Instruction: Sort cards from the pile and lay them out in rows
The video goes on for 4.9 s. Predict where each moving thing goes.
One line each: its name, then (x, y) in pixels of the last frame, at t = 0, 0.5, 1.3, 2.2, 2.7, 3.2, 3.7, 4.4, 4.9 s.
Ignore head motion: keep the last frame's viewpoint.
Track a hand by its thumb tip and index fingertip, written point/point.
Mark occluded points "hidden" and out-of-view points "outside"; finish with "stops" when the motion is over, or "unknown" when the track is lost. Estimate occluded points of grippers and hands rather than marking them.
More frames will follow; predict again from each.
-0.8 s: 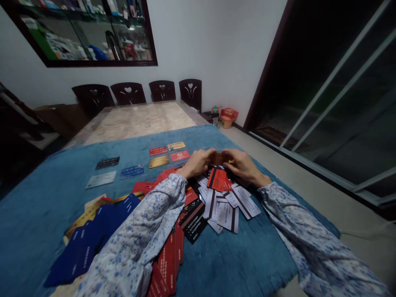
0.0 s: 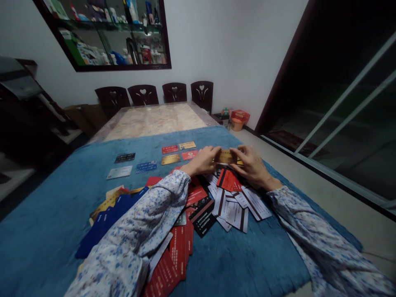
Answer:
gold card: (226, 156) (210, 160) (177, 156) (169, 159) stops
left hand: (214, 164)/(222, 151) (199, 166)/(204, 158) (170, 165)/(174, 157) (162, 166)/(165, 162) (163, 166)/(165, 164) (162, 166)/(165, 163) (162, 165)/(165, 164) (179, 161)/(183, 159) (208, 167)/(208, 169)
right hand: (232, 163)/(228, 150) (216, 165)/(213, 154) (186, 162)/(185, 157) (179, 164)/(178, 159) (179, 163)/(178, 159) (179, 163)/(178, 160) (179, 161)/(178, 157) (202, 152)/(203, 155) (224, 157)/(224, 160)

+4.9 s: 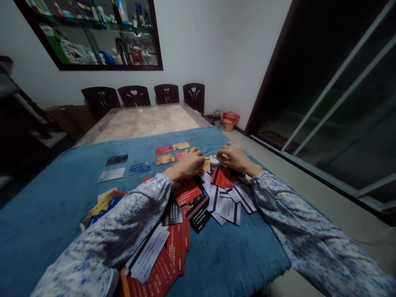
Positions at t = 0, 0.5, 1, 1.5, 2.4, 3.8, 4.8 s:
red card with magnetic stripe: (220, 177) (223, 179) (219, 178) (215, 177) (215, 172) (210, 163) (200, 165)
left hand: (202, 166)/(202, 168) (220, 186)/(222, 180) (207, 181)/(215, 179) (213, 187)/(212, 178) (204, 173)/(202, 180) (196, 168)/(200, 170) (194, 160)/(197, 160)
right hand: (217, 156)/(217, 159) (220, 169)/(215, 170) (221, 171)/(213, 171) (219, 181)/(212, 171) (219, 171)/(214, 171) (218, 163)/(215, 163) (200, 159)/(198, 157)

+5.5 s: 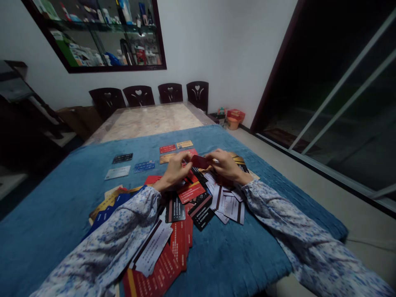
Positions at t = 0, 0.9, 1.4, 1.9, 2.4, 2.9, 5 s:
red card with magnetic stripe: (200, 162) (198, 164) (197, 162) (193, 159) (183, 157) (171, 149) (166, 149)
left hand: (190, 163)/(191, 163) (188, 169)/(193, 161) (187, 168)/(192, 158) (184, 169)/(189, 156) (176, 165)/(179, 156) (167, 156)/(168, 152) (162, 155)/(163, 154)
right hand: (207, 162)/(203, 162) (207, 167)/(200, 158) (204, 167)/(199, 155) (202, 166)/(197, 153) (192, 162)/(188, 153) (181, 153)/(180, 150) (176, 151)/(173, 151)

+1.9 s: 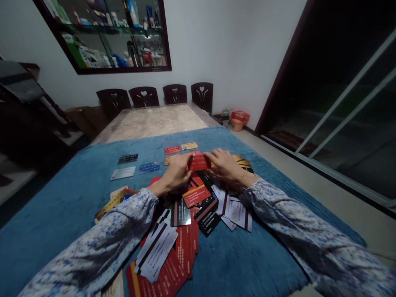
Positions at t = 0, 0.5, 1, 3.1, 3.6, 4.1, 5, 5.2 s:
red card with magnetic stripe: (199, 162) (189, 159) (177, 151) (171, 150) stops
left hand: (189, 171)/(194, 158) (181, 167)/(184, 158) (172, 157)/(173, 153) (167, 156)/(167, 154) (167, 155)/(168, 152) (172, 156)/(174, 150) (195, 170)/(200, 166) (207, 178)/(212, 174)
right hand: (207, 169)/(203, 155) (197, 164)/(193, 155) (186, 154)/(185, 151) (181, 152)/(178, 152) (185, 149)/(181, 146) (194, 150)/(190, 148) (220, 164)/(216, 164) (227, 167)/(221, 168)

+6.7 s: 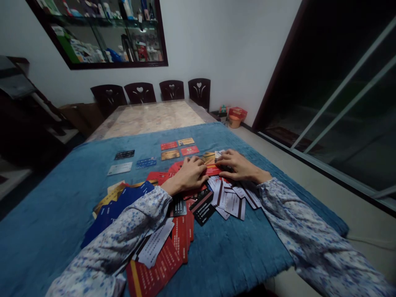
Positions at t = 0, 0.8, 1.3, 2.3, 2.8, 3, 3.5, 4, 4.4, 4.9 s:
red card with magnetic stripe: (212, 170) (209, 168) (208, 163) (210, 157) (211, 159) (208, 158) (207, 164) stops
left hand: (208, 176)/(206, 175) (203, 169)/(204, 173) (196, 168)/(207, 165) (199, 165)/(205, 167) (199, 160)/(205, 153) (201, 161)/(207, 157) (195, 165)/(202, 160) (194, 170)/(200, 161) stops
right hand: (218, 174)/(214, 169) (217, 164)/(216, 168) (216, 163)/(212, 163) (218, 157)/(215, 157) (215, 156)/(211, 155) (212, 162)/(207, 157) (212, 162)/(206, 156) (211, 167)/(206, 157) stops

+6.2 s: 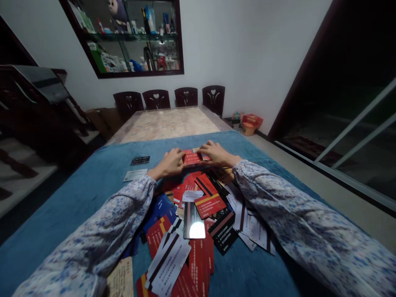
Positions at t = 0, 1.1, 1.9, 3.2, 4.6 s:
red card with magnetic stripe: (192, 158) (184, 153) (184, 153) hidden (183, 154)
left hand: (185, 165)/(186, 160) (178, 158)/(179, 155) (178, 159)/(179, 155) (189, 162)/(193, 156) (198, 190)/(200, 186)
right hand: (200, 164)/(196, 154) (191, 157)/(189, 153) (191, 156)/(188, 153) (201, 155)/(198, 153) (209, 184)/(204, 180)

